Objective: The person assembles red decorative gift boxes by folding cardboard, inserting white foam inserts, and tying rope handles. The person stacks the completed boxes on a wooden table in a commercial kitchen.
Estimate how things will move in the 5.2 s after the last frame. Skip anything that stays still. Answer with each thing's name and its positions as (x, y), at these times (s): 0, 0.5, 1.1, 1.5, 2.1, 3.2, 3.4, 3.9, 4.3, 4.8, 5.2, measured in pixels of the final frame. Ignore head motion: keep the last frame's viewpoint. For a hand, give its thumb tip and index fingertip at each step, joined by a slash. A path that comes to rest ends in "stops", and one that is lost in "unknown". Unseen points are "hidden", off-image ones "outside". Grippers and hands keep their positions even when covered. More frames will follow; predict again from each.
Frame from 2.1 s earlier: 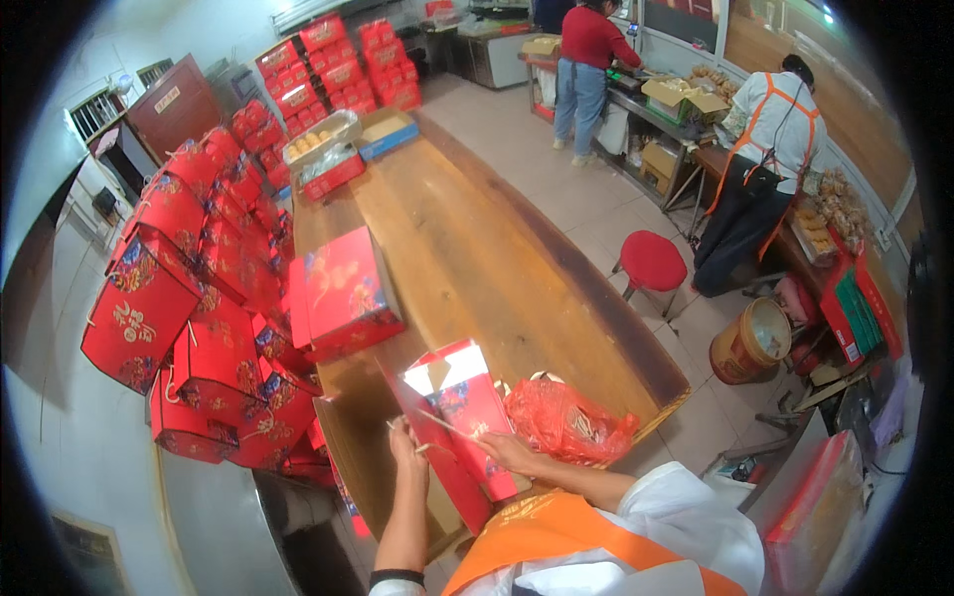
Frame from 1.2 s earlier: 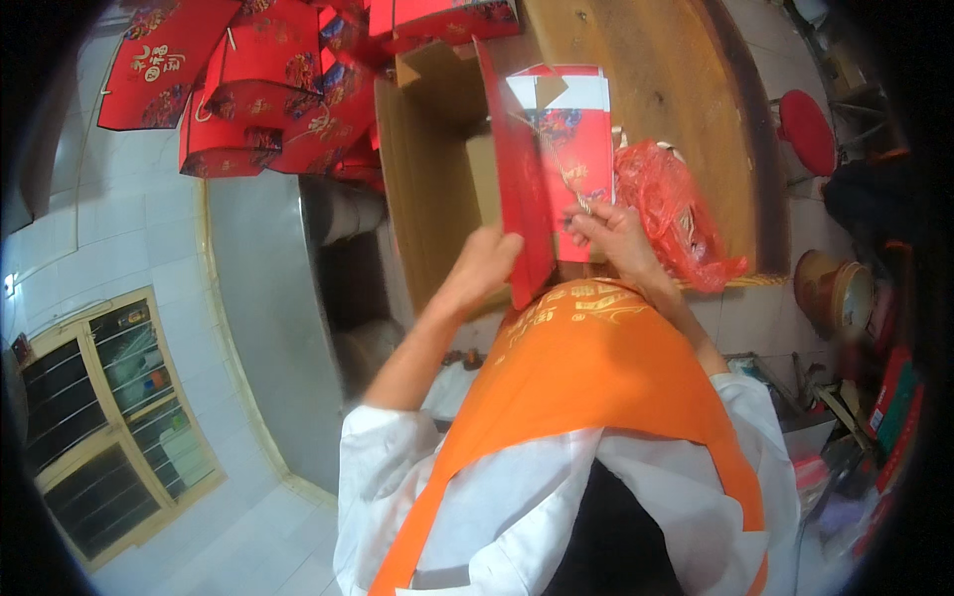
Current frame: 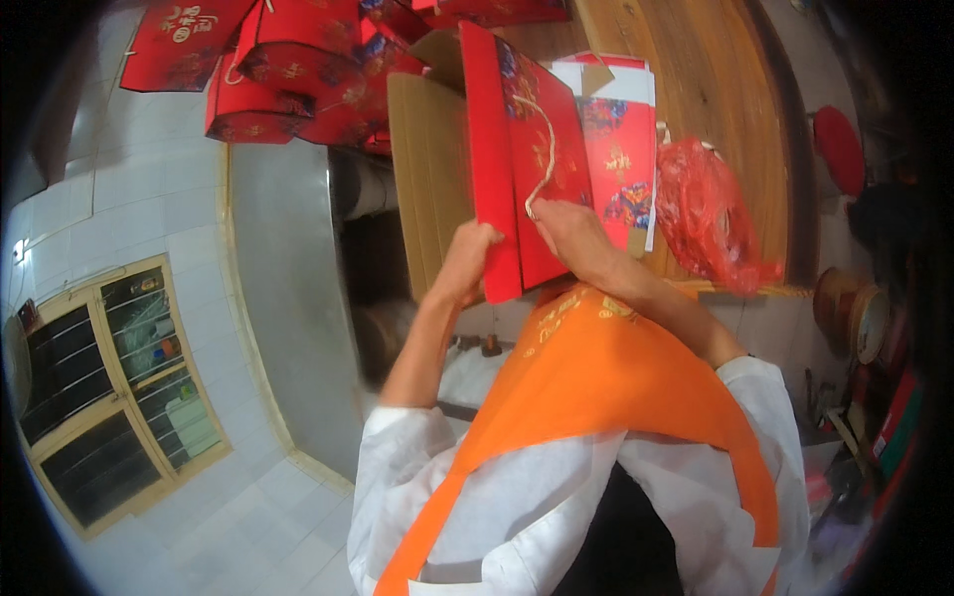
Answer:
red gift box: (492, 164) (491, 156) (500, 156) (498, 146) (514, 145) (556, 149) (555, 153) (539, 158) (479, 168) (510, 172) (509, 175)
golden rope handle: (550, 152) (570, 149) (583, 176) (599, 128) hidden hidden hidden hidden hidden hidden hidden
golden rope handle: hidden hidden hidden (616, 168) (772, 227) (667, 131) (687, 118) (675, 137) (602, 127) (583, 124) (580, 138)
left hand: (497, 235)/(511, 227) (541, 215)/(557, 220) (528, 229)/(537, 215) (620, 218)/(641, 194) (421, 180)/(446, 167) (434, 138)/(448, 120) (446, 140)/(457, 120) (466, 145)/(478, 129) (502, 145)/(503, 126) (544, 113)/(557, 108) (543, 130)/(546, 125)
right hand: (540, 220)/(538, 212) (560, 215)/(562, 213) (580, 211)/(578, 216) (642, 153)/(599, 151) (779, 210)/(771, 203) (598, 108)/(598, 96) (549, 94)/(551, 82) (561, 119)/(553, 108) (535, 122)/(540, 114) (566, 117)/(569, 117) (588, 141)/(593, 145)

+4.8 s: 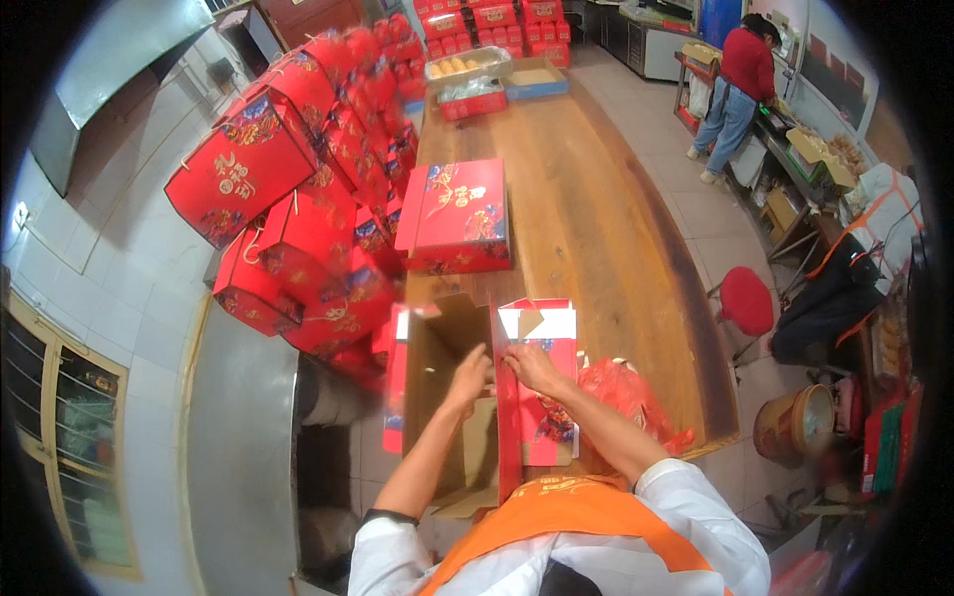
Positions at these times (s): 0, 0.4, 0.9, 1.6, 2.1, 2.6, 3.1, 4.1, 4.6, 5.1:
red gift box: (459, 402) (456, 405) (453, 394) (472, 408) (465, 405) (442, 405) (455, 401) (397, 194) (426, 185) (437, 195)
red gift box: (544, 387) (544, 387) (544, 387) (544, 387) (544, 387) (544, 387) (544, 387) (544, 387) (544, 387) (446, 260)
golden rope handle: (514, 362) (511, 374) (532, 395) (496, 384) (494, 383) (495, 402) (508, 418) (414, 190) (410, 163) (422, 174)
left hand: (486, 356)/(495, 351) (484, 369)/(486, 365) (489, 466)/(490, 467) (449, 453)/(455, 435) (454, 456)/(461, 438) (491, 448)/(489, 431) (501, 445)/(505, 441) (335, 271)/(336, 257) (366, 209)/(359, 204) (383, 236)/(374, 227)
right hand: (502, 358)/(503, 358) (518, 375)/(521, 378) (594, 455)/(602, 460) (500, 424)/(493, 421) (494, 434)/(502, 429) (500, 432)/(502, 433) (523, 427)/(524, 419) (583, 411)/(581, 405) (599, 449)/(597, 446) (576, 389)/(577, 389)

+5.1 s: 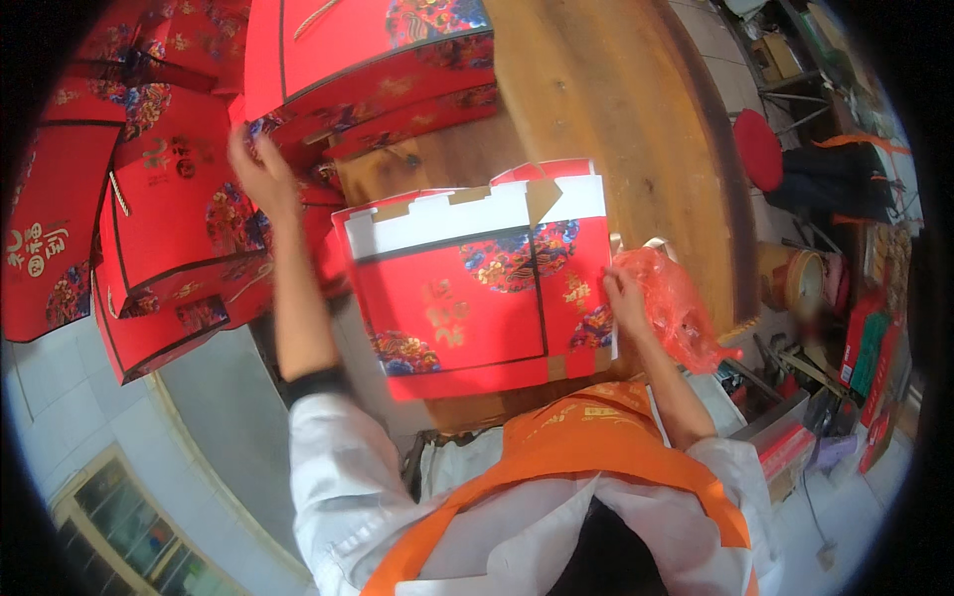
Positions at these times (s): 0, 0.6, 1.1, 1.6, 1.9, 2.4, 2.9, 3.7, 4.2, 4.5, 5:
red gift box: (370, 57) (358, 110) stops
red gift box: (480, 286) (474, 319) (492, 494) (557, 594) (575, 594) (547, 593) (528, 534) (506, 515) (518, 461) (516, 452) (534, 491)
golden rope handle: (316, 18) (322, 4) outside stops
left hand: (275, 140)/(255, 131) (370, 315)/(359, 317) (329, 401)/(332, 389) (392, 509)/(377, 502) (404, 486)/(374, 485) (516, 487)/(489, 502) (529, 384)/(503, 390) (351, 470)/(331, 442) (439, 426)/(373, 387) (432, 401)/(381, 389) (392, 427)/(379, 409)
right hand: (607, 279)/(606, 274) (606, 241)/(602, 246) (674, 269)/(705, 229) (719, 302)/(778, 228) (743, 356)/(811, 259) (668, 343)/(672, 282) (638, 366)/(621, 354) (596, 349)/(580, 317) (559, 342)/(552, 278) (561, 345)/(552, 287) (672, 314)/(651, 285)

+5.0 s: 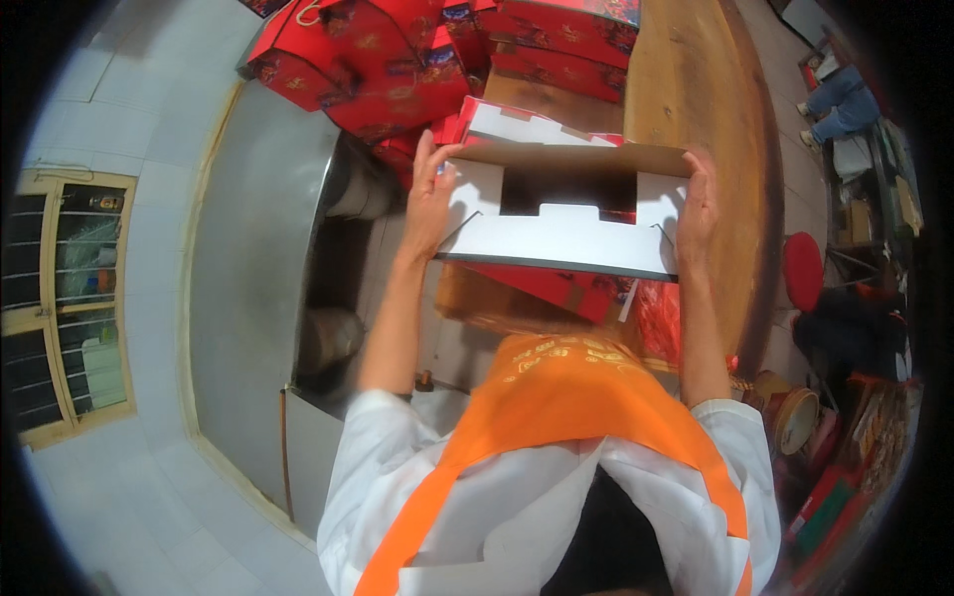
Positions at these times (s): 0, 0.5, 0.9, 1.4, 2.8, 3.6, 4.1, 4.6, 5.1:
red gift box: (563, 216) (565, 233) (564, 235) (567, 217) (584, 204) stops
golden rope handle: hidden hidden hidden hidden hidden (712, 317) (722, 341) (697, 305) (687, 276)
golden rope handle: hidden hidden hidden hidden hidden (712, 317) (722, 341) (697, 305) (685, 268)
left hand: (456, 169)/(458, 151) (491, 215)/(487, 168) (486, 215)/(485, 165) (453, 195)/(436, 173) (398, 255)/(422, 242) (631, 291)/(640, 283) (709, 330)/(741, 322) (691, 282)/(690, 286) (681, 266)/(680, 272)
right hand: (696, 175)/(685, 160) (648, 232)/(644, 174) (651, 233)/(641, 174) (686, 207)/(702, 175) (691, 311)/(691, 309) (717, 313)/(715, 307) (720, 309)/(710, 278) (715, 294)/(689, 276) (697, 273)/(690, 259)

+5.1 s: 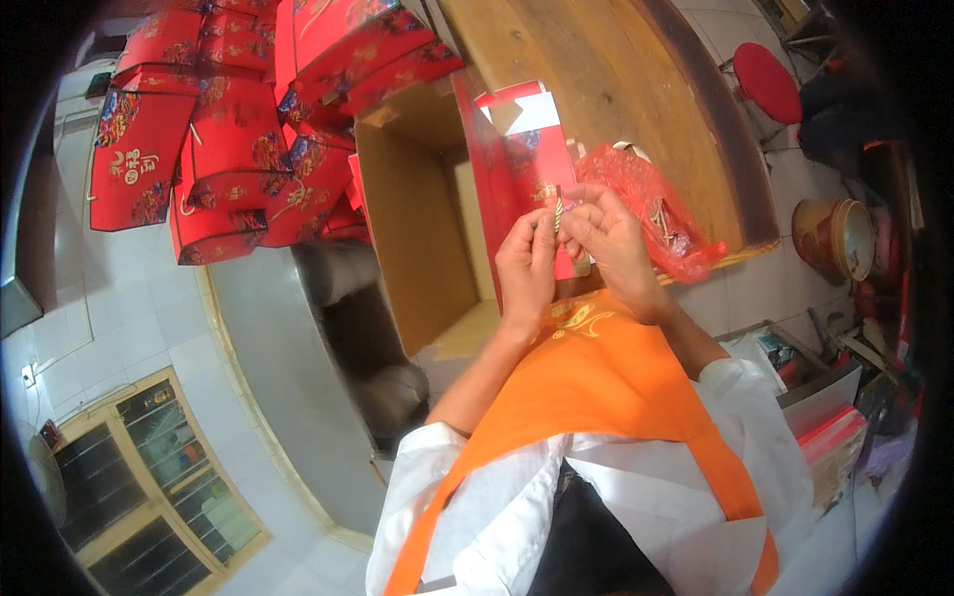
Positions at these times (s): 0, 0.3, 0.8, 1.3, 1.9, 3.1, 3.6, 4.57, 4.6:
red gift box: (440, 216) (440, 216) (451, 217) (444, 214) (431, 231) (423, 256) (434, 247) (430, 246) (426, 248)
golden rope handle: (566, 223) (557, 213) (570, 156) (529, 140) (504, 164) (487, 189) (479, 174) (487, 189) (482, 192)
golden rope handle: (558, 218) (551, 215) (503, 220) (467, 300) (461, 327) (461, 284) (481, 258) (433, 278) (429, 280)
left hand: (551, 219)/(560, 221) (557, 221)/(557, 210) (476, 160)/(477, 165) (372, 246)/(365, 218) (385, 268)/(383, 237) (438, 215)/(448, 202) (455, 183)/(460, 183) (437, 303)/(447, 287) (430, 307)/(438, 287)
right hand: (571, 216)/(560, 203) (568, 211)/(558, 209) (540, 154)/(533, 146) (442, 163)/(446, 155) (413, 189)/(407, 179) (448, 186)/(450, 192) (467, 180)/(469, 182) (550, 259)/(551, 260) (538, 256)/(537, 257)

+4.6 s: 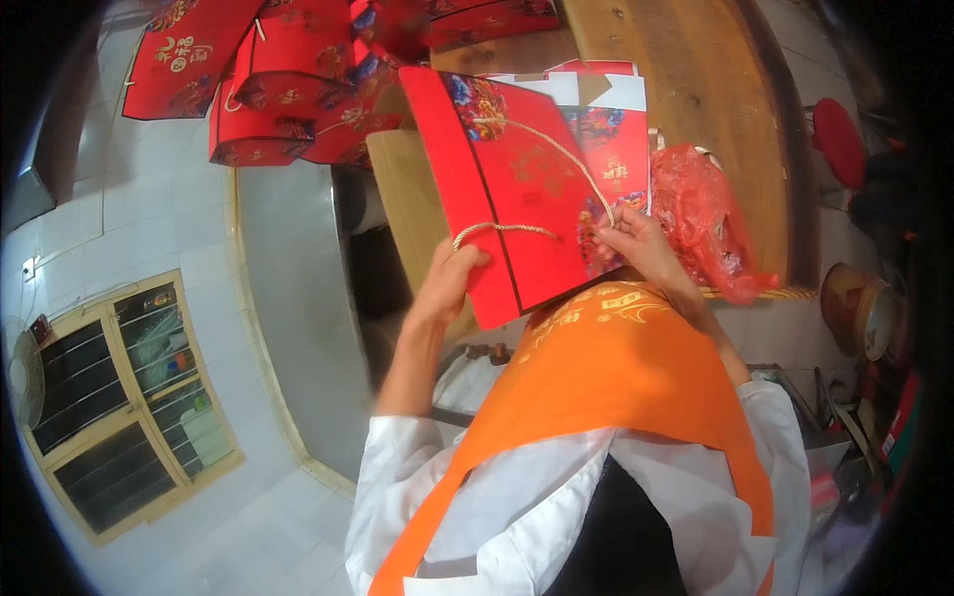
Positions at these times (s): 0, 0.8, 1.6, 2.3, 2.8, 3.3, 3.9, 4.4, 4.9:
red gift box: (492, 194) (503, 208) (468, 211) (494, 202) (493, 196) (496, 205) (476, 200) (488, 198) (477, 190)
golden rope handle: (563, 152) (546, 177) (538, 194) (558, 189) (557, 192) (569, 190) (562, 203) (555, 218) (471, 254)
golden rope handle: (492, 226) (484, 260) (509, 269) (527, 270) (533, 276) (544, 295) (551, 205) (684, 164) (762, 167)
left hand: (487, 255)/(499, 237) (482, 291)/(491, 263) (515, 292)/(527, 263) (523, 254)/(534, 256) (514, 263)/(514, 255) (526, 268)/(539, 255) (539, 186)/(510, 137) (556, 167)/(522, 125) (404, 235)/(430, 222)
right hand: (605, 232)/(603, 233) (539, 261)/(550, 255) (546, 257)/(552, 257) (555, 251)/(558, 254) (562, 247)/(563, 248) (560, 254)/(562, 257) (566, 215)/(552, 187) (720, 161)/(711, 151) (762, 169)/(759, 155)

